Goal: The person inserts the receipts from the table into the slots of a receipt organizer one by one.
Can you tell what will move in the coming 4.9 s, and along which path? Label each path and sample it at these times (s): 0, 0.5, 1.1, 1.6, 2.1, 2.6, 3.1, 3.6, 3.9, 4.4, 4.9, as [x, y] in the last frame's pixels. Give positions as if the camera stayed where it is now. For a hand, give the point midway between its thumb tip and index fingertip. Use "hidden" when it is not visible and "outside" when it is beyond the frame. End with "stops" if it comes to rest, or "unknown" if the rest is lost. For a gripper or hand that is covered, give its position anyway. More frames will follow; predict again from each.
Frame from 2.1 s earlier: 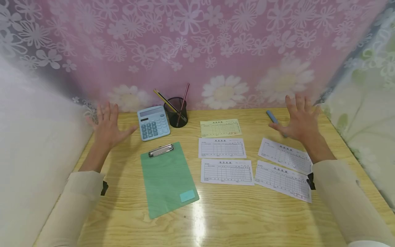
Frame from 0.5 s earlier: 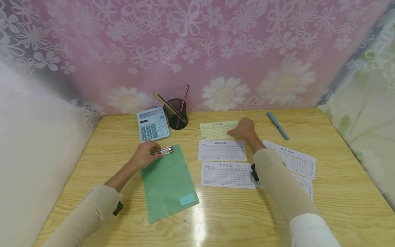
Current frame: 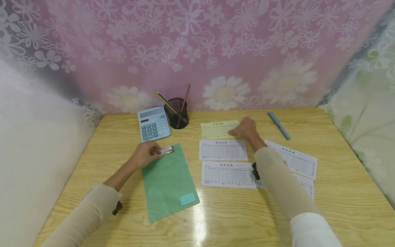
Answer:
yellow paper receipt: [221, 130] [221, 128] [224, 126] [223, 122] [215, 125] [194, 140] [176, 167] [166, 170] [166, 167] [166, 166] [165, 163]
right hand: [238, 132] [240, 130] [244, 127] [245, 122] [239, 123] [220, 137] [201, 161] [191, 167] [190, 164] [189, 162] [189, 160]

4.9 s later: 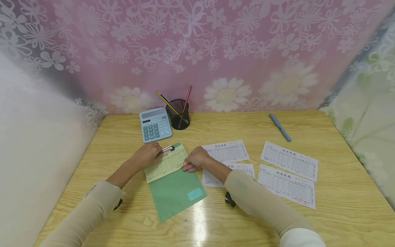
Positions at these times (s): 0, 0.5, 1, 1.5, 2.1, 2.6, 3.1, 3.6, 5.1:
white paper receipt: [225, 152] [225, 152] [225, 152] [225, 152] [225, 152] [224, 153] [224, 150] [224, 148] [219, 136]
right hand: [190, 161] [189, 158] [188, 158] [191, 160] [227, 146] [247, 149] [245, 148] [244, 148] [241, 139]

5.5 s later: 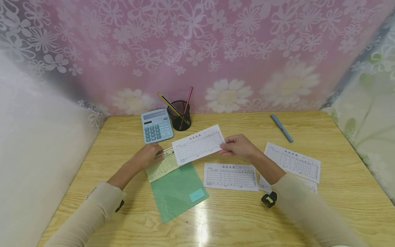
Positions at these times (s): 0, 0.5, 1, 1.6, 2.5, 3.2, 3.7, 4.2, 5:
white paper receipt: [199, 145] [178, 164] [168, 169] [165, 170] [165, 166] stops
right hand: [225, 147] [203, 160] [194, 165] [191, 165] [191, 163] [191, 160] [191, 159] [192, 162] [239, 155]

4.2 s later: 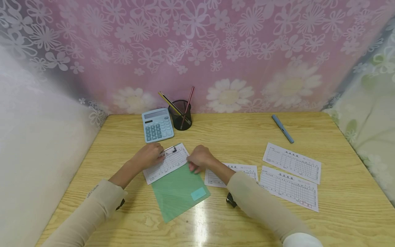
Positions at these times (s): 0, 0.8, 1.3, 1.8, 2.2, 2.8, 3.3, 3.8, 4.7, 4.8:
white paper receipt: [233, 174] [233, 174] [233, 176] [233, 176] [232, 174] [233, 167] [232, 164] [224, 155] [181, 171] [178, 169]
right hand: [193, 162] [240, 156] [252, 171] [253, 173] [253, 168] [251, 160] [253, 161] [251, 153] [205, 161] [202, 162]

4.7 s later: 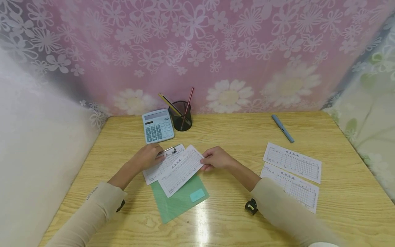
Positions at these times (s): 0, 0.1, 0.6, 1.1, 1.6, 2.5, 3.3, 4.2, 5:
white paper receipt: [181, 171] [178, 170] [168, 170] [168, 170] [166, 168] [167, 165] stops
right hand: [205, 162] [202, 162] [194, 165] [192, 165] [192, 163] [191, 160] [197, 160] [287, 150] [311, 163]

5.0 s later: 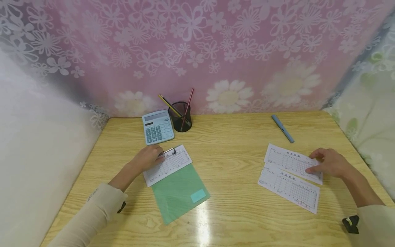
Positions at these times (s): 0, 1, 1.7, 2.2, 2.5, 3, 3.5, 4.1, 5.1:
white paper receipt: [294, 164] [295, 159] [296, 154] [294, 150] [285, 139] [239, 143] [196, 154] [175, 168] [169, 170]
right hand: [312, 165] [316, 162] [315, 148] [311, 152] [306, 146] [265, 145] [221, 153] [198, 163] [193, 165]

